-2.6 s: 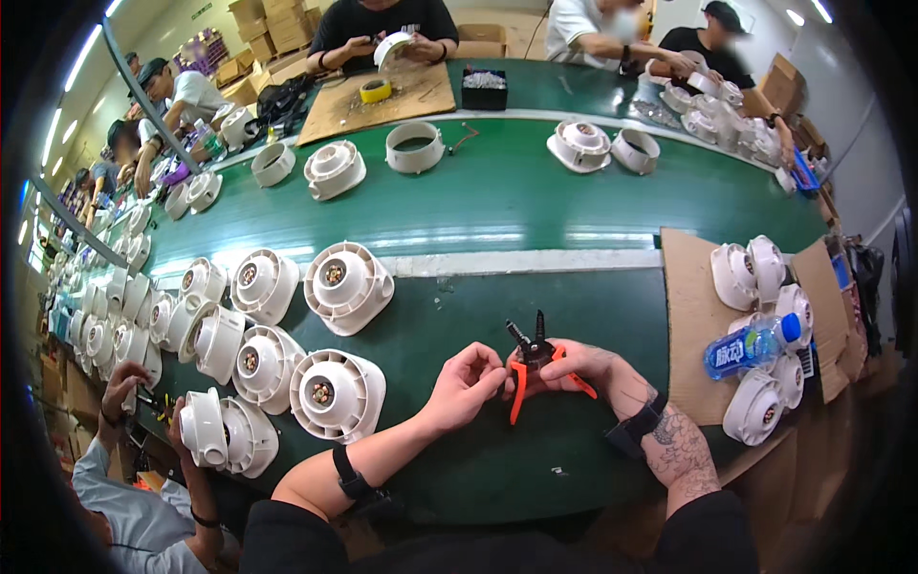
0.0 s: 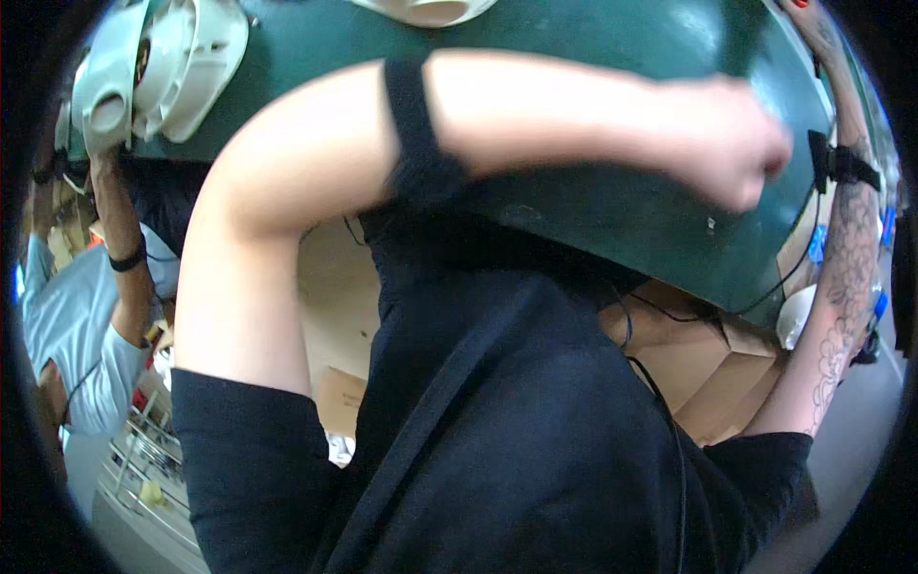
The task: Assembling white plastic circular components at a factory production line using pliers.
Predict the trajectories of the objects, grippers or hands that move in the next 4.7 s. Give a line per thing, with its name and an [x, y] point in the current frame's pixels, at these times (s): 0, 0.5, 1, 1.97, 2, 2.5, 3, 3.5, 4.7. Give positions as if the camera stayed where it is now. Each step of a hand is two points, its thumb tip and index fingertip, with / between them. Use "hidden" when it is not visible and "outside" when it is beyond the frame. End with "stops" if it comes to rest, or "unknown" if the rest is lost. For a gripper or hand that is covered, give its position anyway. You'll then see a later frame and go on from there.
orange-handled pliers: hidden hidden [796, 86] [774, 75] [772, 73] [818, 97] [867, 138] [864, 156] [815, 223]
left hand: [767, 215]/[767, 197] [516, 347]/[535, 318] [352, 246]/[347, 247] [354, 292]/[350, 289] [355, 290]/[351, 287] [550, 244]/[541, 231] [396, 306]/[379, 280] [773, 35]/[686, 13] [731, 20]/outside

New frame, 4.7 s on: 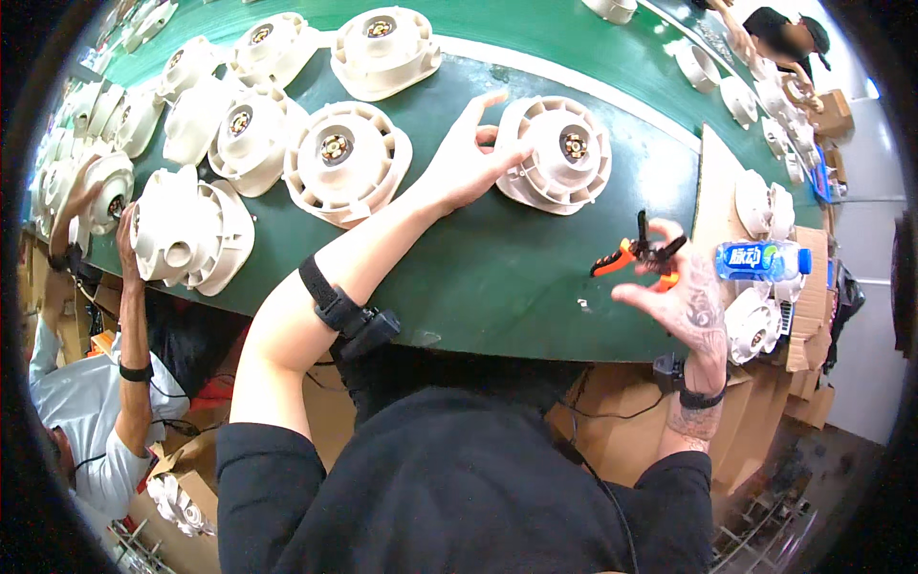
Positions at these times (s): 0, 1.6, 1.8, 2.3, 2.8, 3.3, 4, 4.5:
orange-handled pliers: [645, 253] [586, 152] [583, 152] [589, 133] [576, 134] [558, 137] [573, 252] [579, 225]
white round plastic housing: [554, 154] [534, 176] [531, 174] [517, 140] [514, 128] [507, 134] [573, 147] [633, 85]
left hand: [533, 151]/[506, 100] [517, 129]/[516, 132] [511, 126]/[511, 132] [498, 106]/[469, 92] [497, 111]/[458, 91] [497, 106]/[464, 77] [546, 176]/[534, 97] [644, 128]/[569, 21]
right hand: [616, 293]/[638, 238] [614, 137]/[605, 105] [606, 133]/[604, 105] [619, 113]/[617, 87] [609, 133]/[615, 110] [611, 179]/[620, 165] [544, 282]/[542, 275] [544, 257]/[518, 241]

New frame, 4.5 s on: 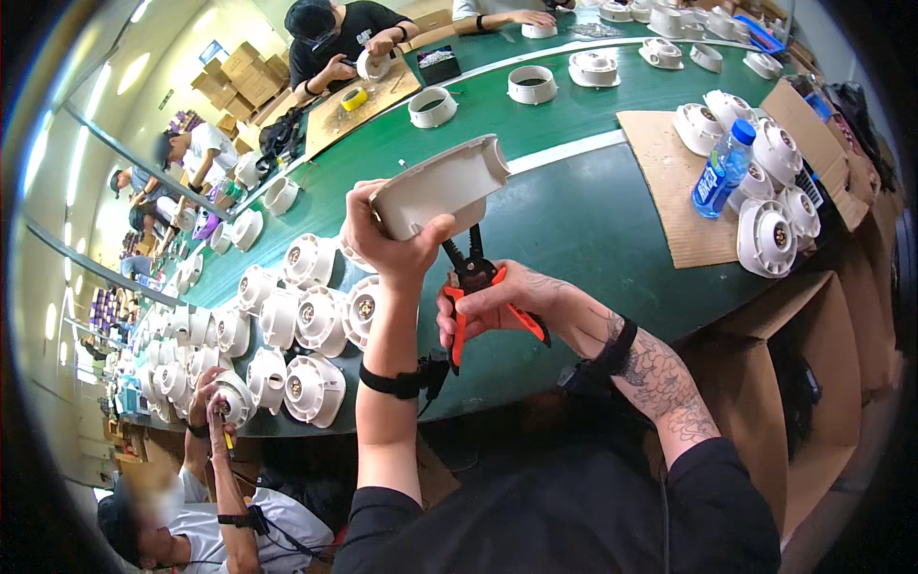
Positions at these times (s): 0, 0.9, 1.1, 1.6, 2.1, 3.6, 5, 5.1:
orange-handled pliers: [476, 277] [492, 239] [491, 228] [522, 255] [502, 168] [516, 198] [512, 170] [525, 190]
white round plastic housing: [438, 189] [464, 148] [470, 139] [378, 130] [461, 192] [462, 161] [476, 124] [486, 122]
left hand: [457, 205]/[390, 189] [474, 149]/[422, 140] [482, 139]/[431, 133] [346, 104]/[347, 137] [464, 140]/[435, 181] [490, 137]/[439, 141] [502, 108]/[448, 105] [513, 103]/[457, 97]
right hand: [459, 306]/[449, 306] [465, 255]/[471, 267] [467, 236]/[470, 257] [504, 275]/[500, 275] [516, 154]/[515, 136] [505, 225]/[512, 224] [516, 186]/[527, 186] [509, 199]/[517, 206]

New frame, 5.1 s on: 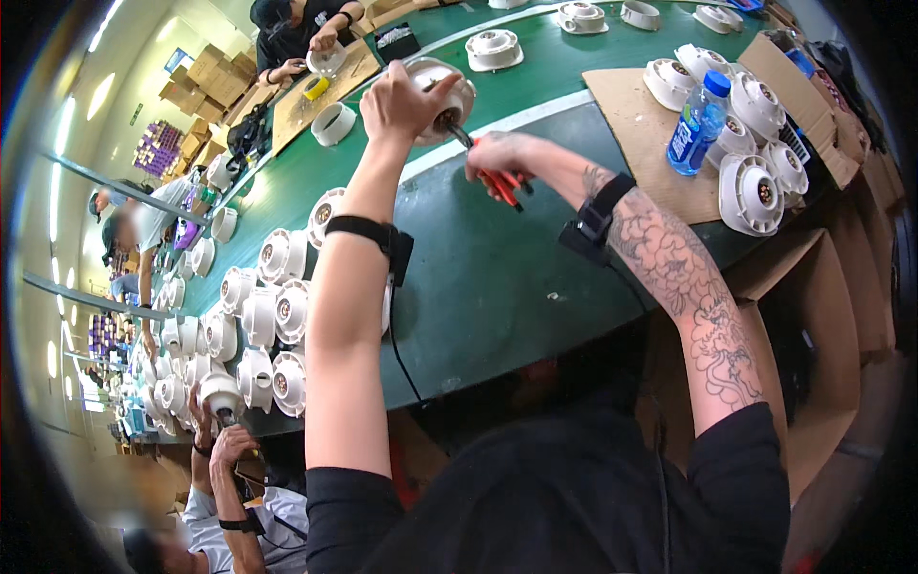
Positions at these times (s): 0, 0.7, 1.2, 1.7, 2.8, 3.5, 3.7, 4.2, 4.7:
orange-handled pliers: [485, 165] [510, 148] [492, 185] [469, 171] [445, 120] [528, 115] [496, 97] [458, 94] [483, 106]
white round plastic housing: [438, 100] [432, 194] [453, 224] [427, 203] [354, 162] [363, 163] stops
white round plastic housing: [493, 50] [493, 50] [493, 50] [493, 50] [493, 50] [493, 50] [493, 50] [390, 95] [381, 121]
left hand: [462, 77]/[405, 79] [439, 131]/[432, 169] [467, 156]/[456, 179] [448, 142]/[419, 172] [332, 147]/[349, 142] [498, 184]/[505, 183] [483, 215]/[493, 212] [482, 205]/[495, 202] [484, 218]/[493, 213]
right hand: [469, 176]/[478, 182] [534, 142]/[519, 121] [508, 169]/[492, 147] [499, 184]/[501, 175] [400, 123]/[424, 116] [510, 132]/[520, 125] [496, 113]/[498, 97] [459, 97]/[459, 87] [486, 115]/[478, 97]

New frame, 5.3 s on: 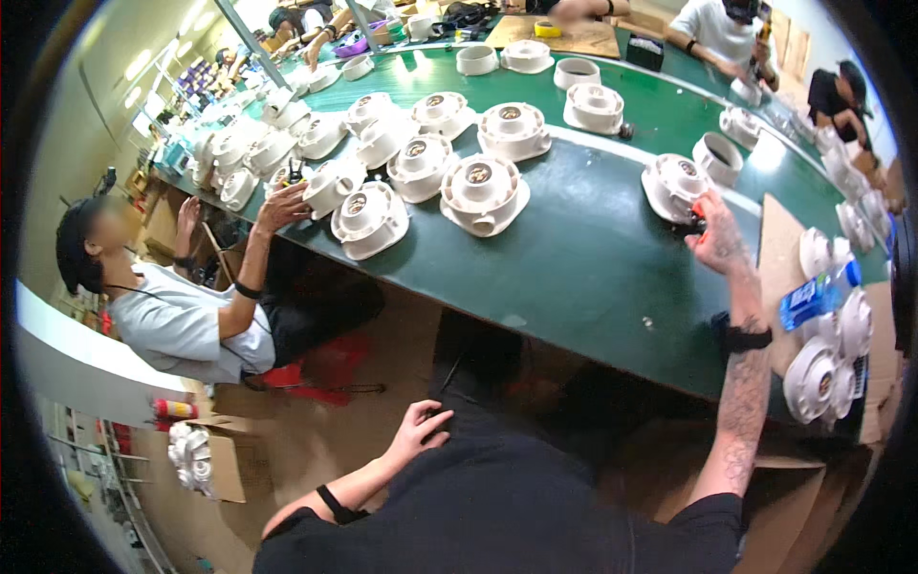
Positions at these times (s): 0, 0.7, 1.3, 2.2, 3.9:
orange-handled pliers: [694, 221] [719, 216] [718, 218] [715, 212] [709, 211]
left hand: [447, 438]/[452, 415] [462, 422]/[491, 371] [463, 431]/[476, 379] [463, 421]/[458, 368] [456, 416]/[460, 377]
right hand: [694, 236]/[698, 209] [710, 232]/[718, 214] [707, 235]/[717, 216] stops

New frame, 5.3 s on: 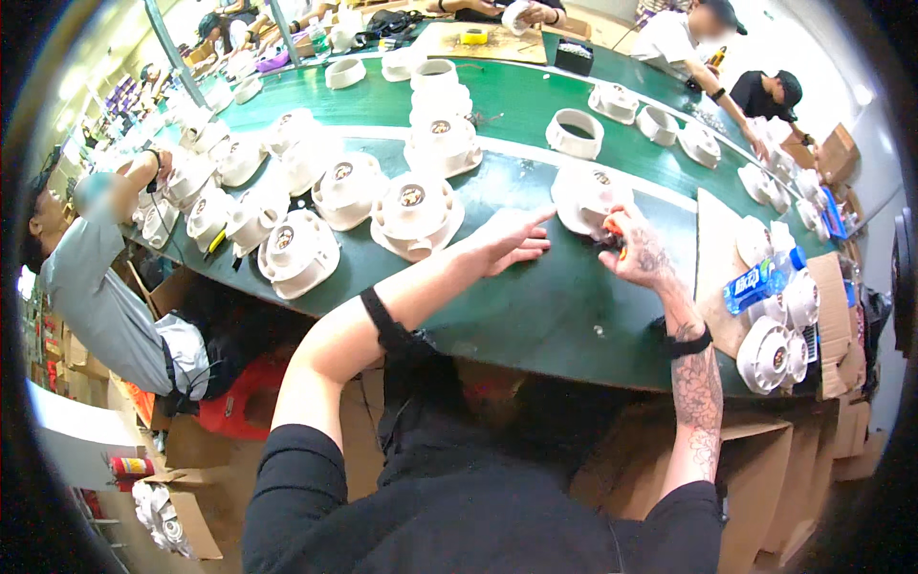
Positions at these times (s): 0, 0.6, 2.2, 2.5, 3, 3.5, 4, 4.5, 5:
orange-handled pliers: [612, 238] [616, 181] [650, 206] [650, 206] [650, 206] [650, 206] [650, 206] [608, 235] [616, 218]
white round plastic housing: [591, 198] [552, 178] [576, 215] [577, 213] [574, 203] [596, 131] [579, 118] [553, 105] [552, 130]
left hand: [548, 209]/[544, 222] [552, 145]/[535, 147] [587, 183]/[613, 179] [577, 179]/[607, 174] [572, 160]/[604, 149] [560, 142]/[564, 137] [566, 134]/[566, 88] [558, 119]/[533, 95] [553, 131]/[538, 107]
right hand: [606, 256]/[608, 229] [618, 191]/[623, 164] [584, 131]/[598, 143] [575, 160]/[599, 110] [568, 160]/[593, 108] [595, 153]/[623, 106] [653, 130]/[641, 110] [609, 273]/[628, 233] [623, 240]/[637, 242]

